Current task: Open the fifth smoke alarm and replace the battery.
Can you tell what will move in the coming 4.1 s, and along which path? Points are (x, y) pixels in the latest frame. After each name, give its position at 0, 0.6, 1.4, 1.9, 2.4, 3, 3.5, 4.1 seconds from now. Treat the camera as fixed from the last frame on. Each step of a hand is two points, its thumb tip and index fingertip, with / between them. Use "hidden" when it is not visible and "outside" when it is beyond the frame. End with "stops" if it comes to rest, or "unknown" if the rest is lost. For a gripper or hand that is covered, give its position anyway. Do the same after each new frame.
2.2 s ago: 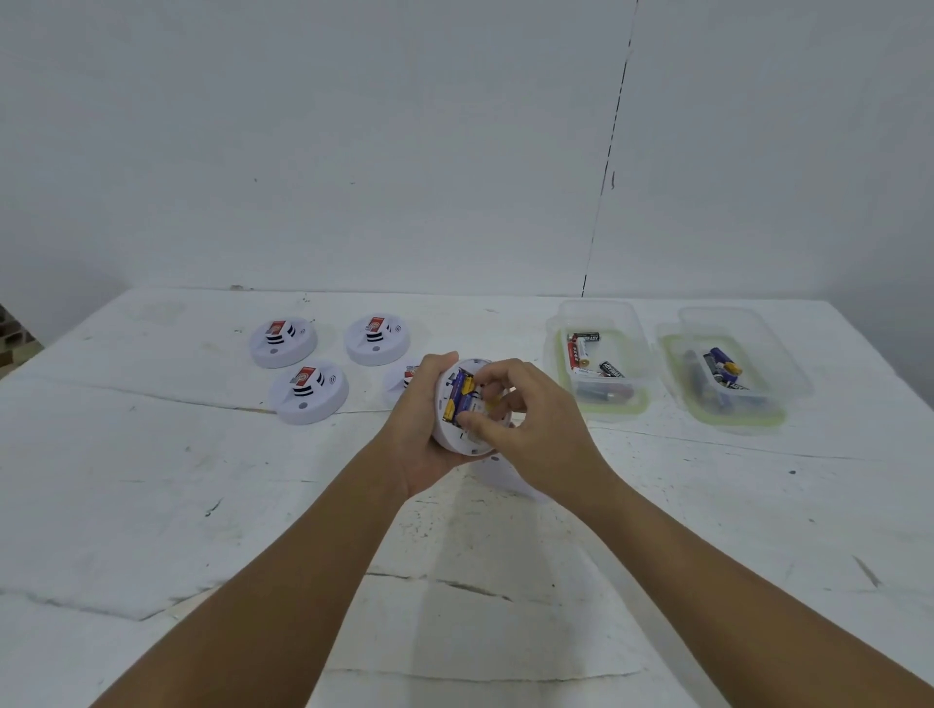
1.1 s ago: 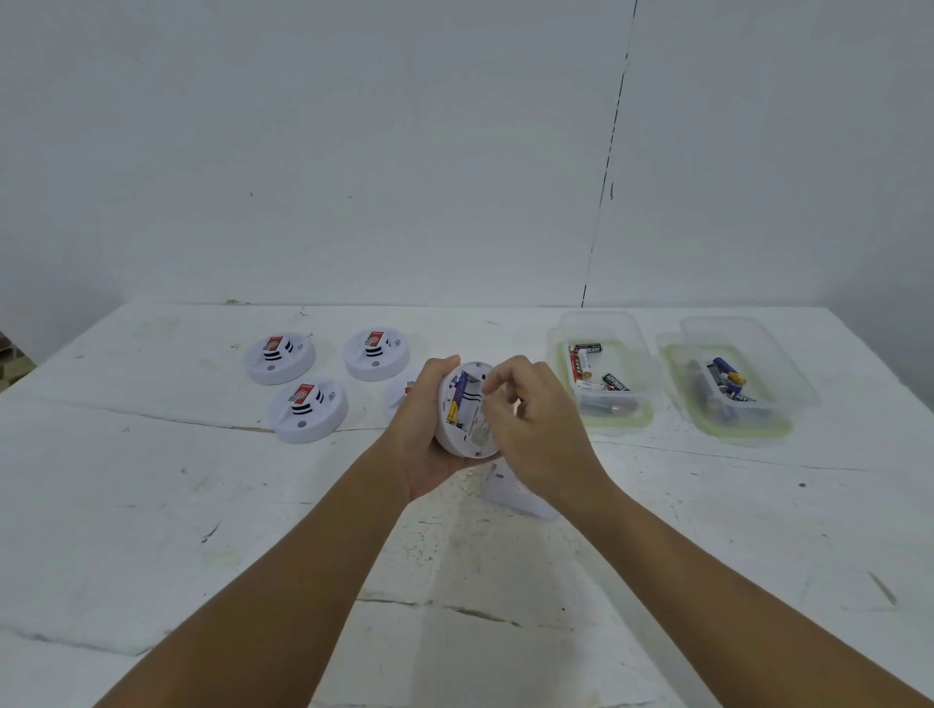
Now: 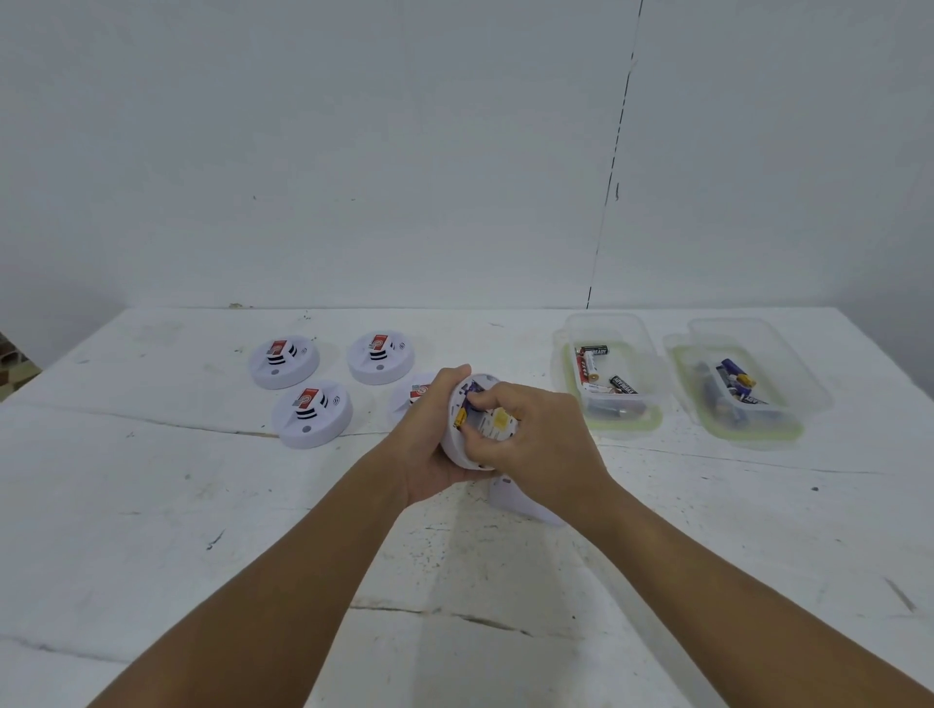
white round smoke alarm: (477, 420) (480, 410) (653, 364) (655, 360) (640, 352) (573, 340) (540, 345) (534, 345)
blue and yellow battery: hidden (520, 405) (783, 361) (763, 363) (746, 364) hidden hidden hidden
blue and yellow battery: (467, 406) (478, 385) (746, 346) (733, 378) hidden hidden hidden hidden
left hand: (471, 369)/(504, 390) (472, 363)/(501, 381) (653, 307)/(666, 341) (657, 306)/(670, 337) (639, 300)/(660, 330) (568, 289)/(592, 312) (530, 297)/(557, 319) (525, 300)/(550, 322)
right hand: (471, 427)/(469, 404) (474, 396)/(473, 389) (742, 350)/(733, 332) (746, 389)/(734, 370) (759, 376)/(732, 342) (668, 334)/(667, 323) (588, 379)/(590, 374) (589, 388)/(584, 379)

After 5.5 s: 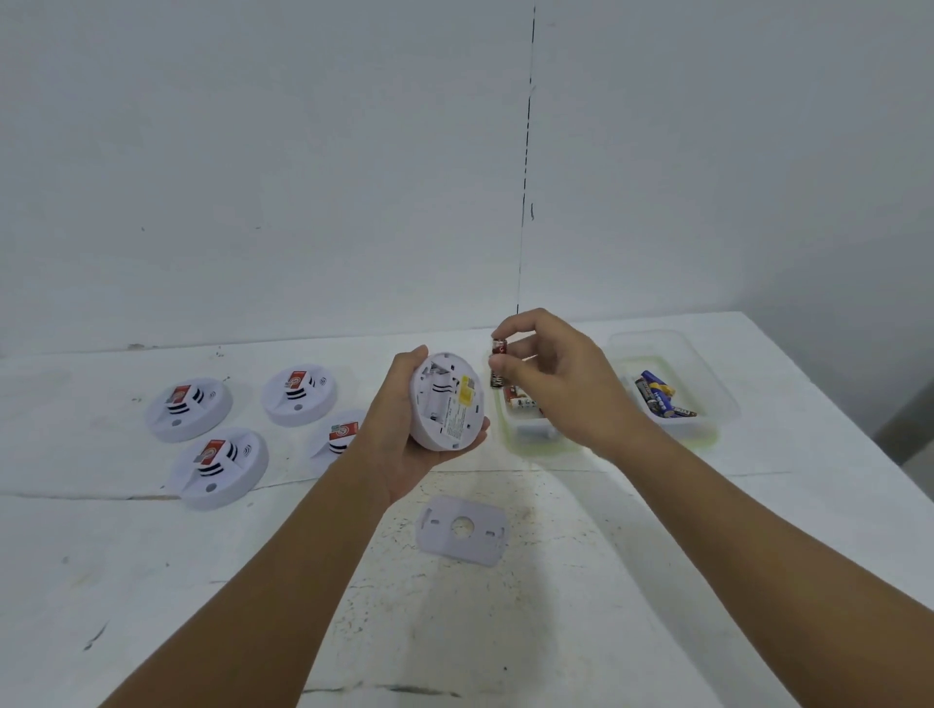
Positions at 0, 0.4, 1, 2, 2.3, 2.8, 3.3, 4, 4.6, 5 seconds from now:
white round smoke alarm: (447, 401) (445, 428) (434, 426) (439, 428) (437, 430) (434, 425) (436, 419) (446, 398) stops
black, silver and red battery: (498, 363) (440, 413) (422, 416) (430, 417) (429, 415) (426, 417) (426, 412) (438, 387) stops
left hand: (427, 348)/(462, 366) (424, 375)/(468, 391) (410, 370)/(452, 382) (422, 373)/(461, 385) (424, 377)/(462, 391) (420, 372)/(449, 379) (421, 369)/(457, 383) (436, 353)/(461, 374) (437, 341)/(465, 363) (436, 344)/(464, 366)
right hand: (495, 360)/(495, 342) (442, 402)/(450, 382) (423, 433)/(421, 383) (411, 437)/(444, 392) (410, 437)/(445, 393) (427, 412)/(435, 394) (431, 413)/(434, 394) (442, 401)/(439, 382) (535, 385)/(507, 365) (541, 378)/(515, 364)

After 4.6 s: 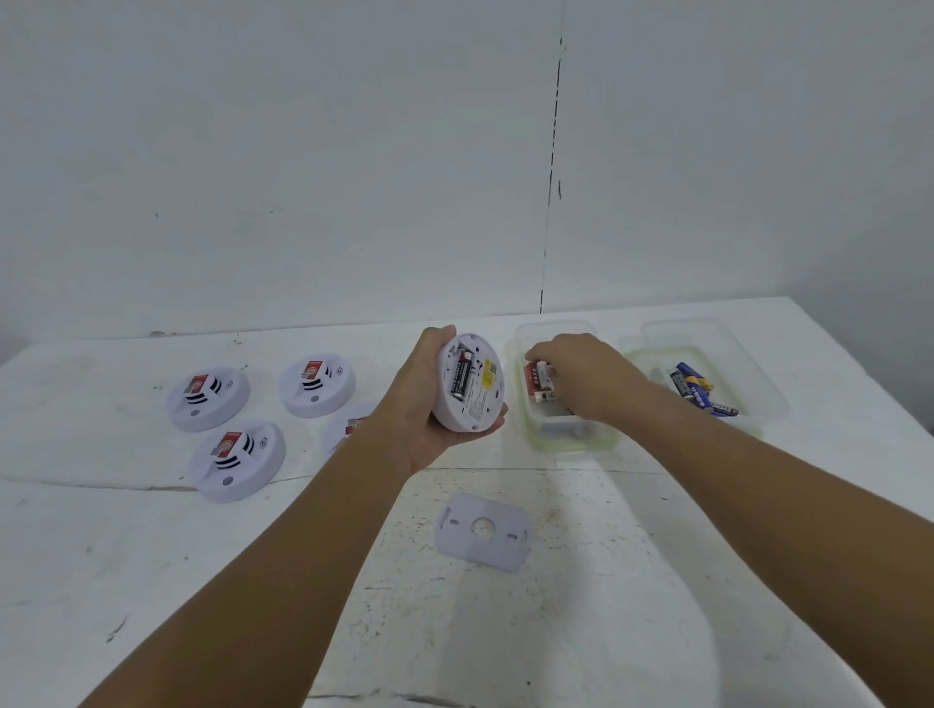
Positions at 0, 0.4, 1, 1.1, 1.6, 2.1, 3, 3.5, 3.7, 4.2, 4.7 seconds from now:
white round smoke alarm: (470, 382) (468, 386) (463, 390) (462, 391) (452, 401) (449, 416) (441, 421) (449, 406) (451, 405) (453, 397) (459, 390)
black, silver and red battery: (463, 374) (462, 376) (456, 381) (455, 382) (444, 397) (444, 393) (434, 401) (442, 387) (445, 384) (450, 375) (456, 369)
black, silver and red battery: hidden hidden (543, 335) (545, 334) (487, 375) (445, 421) (419, 429) (428, 416) (432, 412) (435, 400) (441, 392)
left hand: (457, 333)/(487, 355) (456, 336)/(485, 358) (451, 338)/(480, 360) (451, 338)/(480, 361) (434, 348)/(477, 365) (437, 357)/(476, 384) (424, 358)/(477, 378) (431, 348)/(480, 374) (436, 346)/(480, 375) (443, 340)/(480, 369) (449, 335)/(484, 363)
right hand: (561, 378)/(531, 356) (567, 370)/(540, 355) (568, 342)/(540, 324) (553, 335)/(531, 315) (466, 381)/(489, 370) (439, 428)/(452, 409) (431, 456)/(430, 408) (444, 438)/(440, 404) (444, 437)/(446, 406) (445, 425)/(452, 395) (453, 418)/(458, 391)

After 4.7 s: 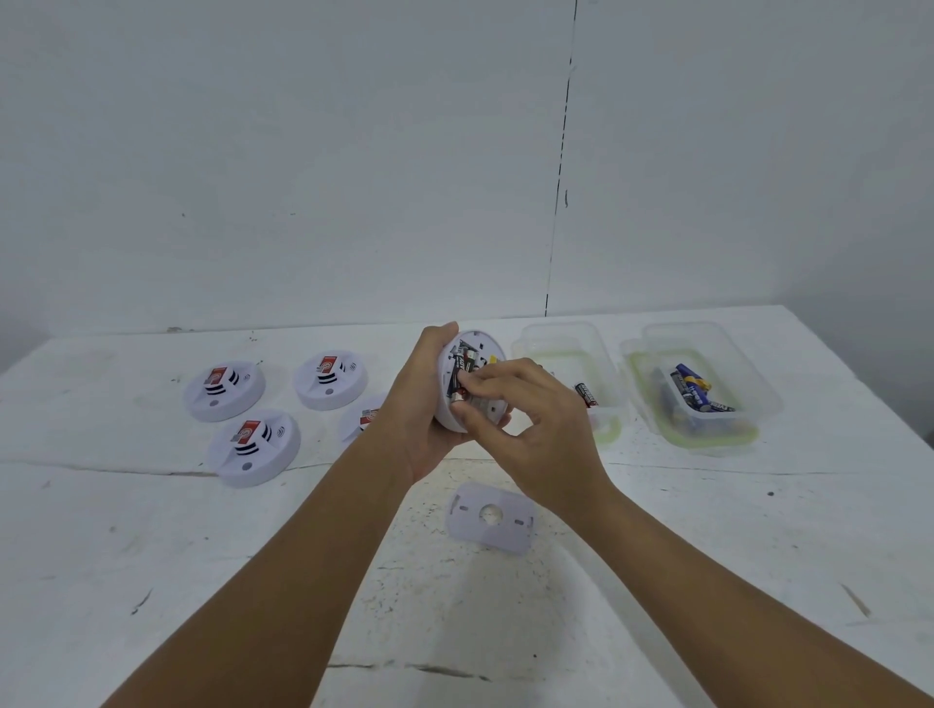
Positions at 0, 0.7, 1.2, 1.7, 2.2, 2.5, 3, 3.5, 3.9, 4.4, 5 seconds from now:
white round smoke alarm: (471, 381) (472, 388) (473, 393) (473, 417) (430, 420) (430, 426) (414, 416) (445, 431) (445, 427) (441, 420) (444, 415)
white mounting plate: (490, 517) (490, 517) (490, 517) (490, 517) (490, 517) (487, 516) (511, 464) (453, 425) (454, 426) (448, 416) hidden
black, silver and red battery: (468, 361) (468, 365) (468, 370) (469, 401) (426, 412) (426, 417) (405, 409) hidden hidden hidden hidden
black, silver and red battery: (457, 380) (459, 379) (458, 382) (458, 401) (416, 409) (416, 414) (394, 404) hidden hidden hidden hidden
left hand: (463, 328)/(495, 356) (460, 336)/(495, 367) (460, 342)/(497, 370) (465, 365)/(500, 392) (423, 372)/(450, 395) (420, 377)/(451, 402) (391, 365)/(427, 382) (430, 369)/(474, 399) (429, 366)/(473, 395) (425, 360)/(464, 388) (431, 356)/(456, 380)
right hand: (466, 405)/(471, 380) (470, 402)/(470, 382) (465, 404)/(468, 384) (445, 432)/(496, 381) (461, 506)/(476, 470) (477, 537)/(460, 491) (515, 503)/(490, 445) (447, 456)/(444, 397) (447, 456)/(444, 403) (437, 441)/(442, 390) (460, 399)/(459, 377)

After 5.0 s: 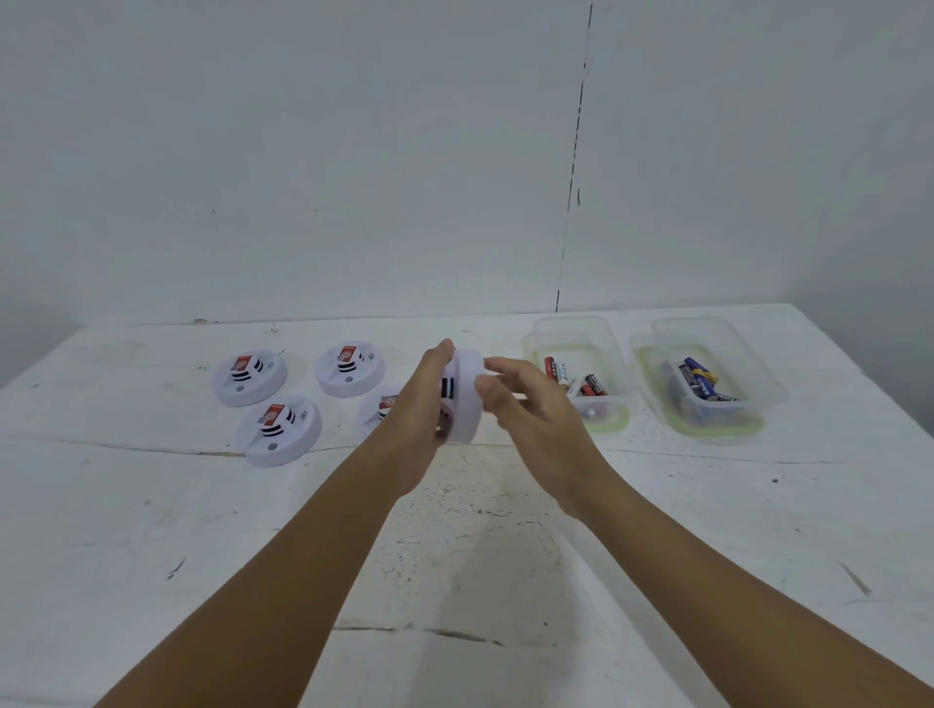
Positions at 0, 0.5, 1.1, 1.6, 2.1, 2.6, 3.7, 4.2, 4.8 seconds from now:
white round smoke alarm: (461, 397) (504, 419) (477, 463) (495, 462) (490, 462) stops
left hand: (449, 342)/(472, 366) (469, 429)/(463, 418) (451, 417)/(471, 407) (463, 449)/(473, 436) (455, 449)/(466, 432) stops
right hand: (477, 380)/(476, 362) (531, 420)/(540, 389) (488, 451)/(482, 413) (502, 471)/(518, 437) (503, 487)/(514, 409) (490, 501)/(514, 406) stops

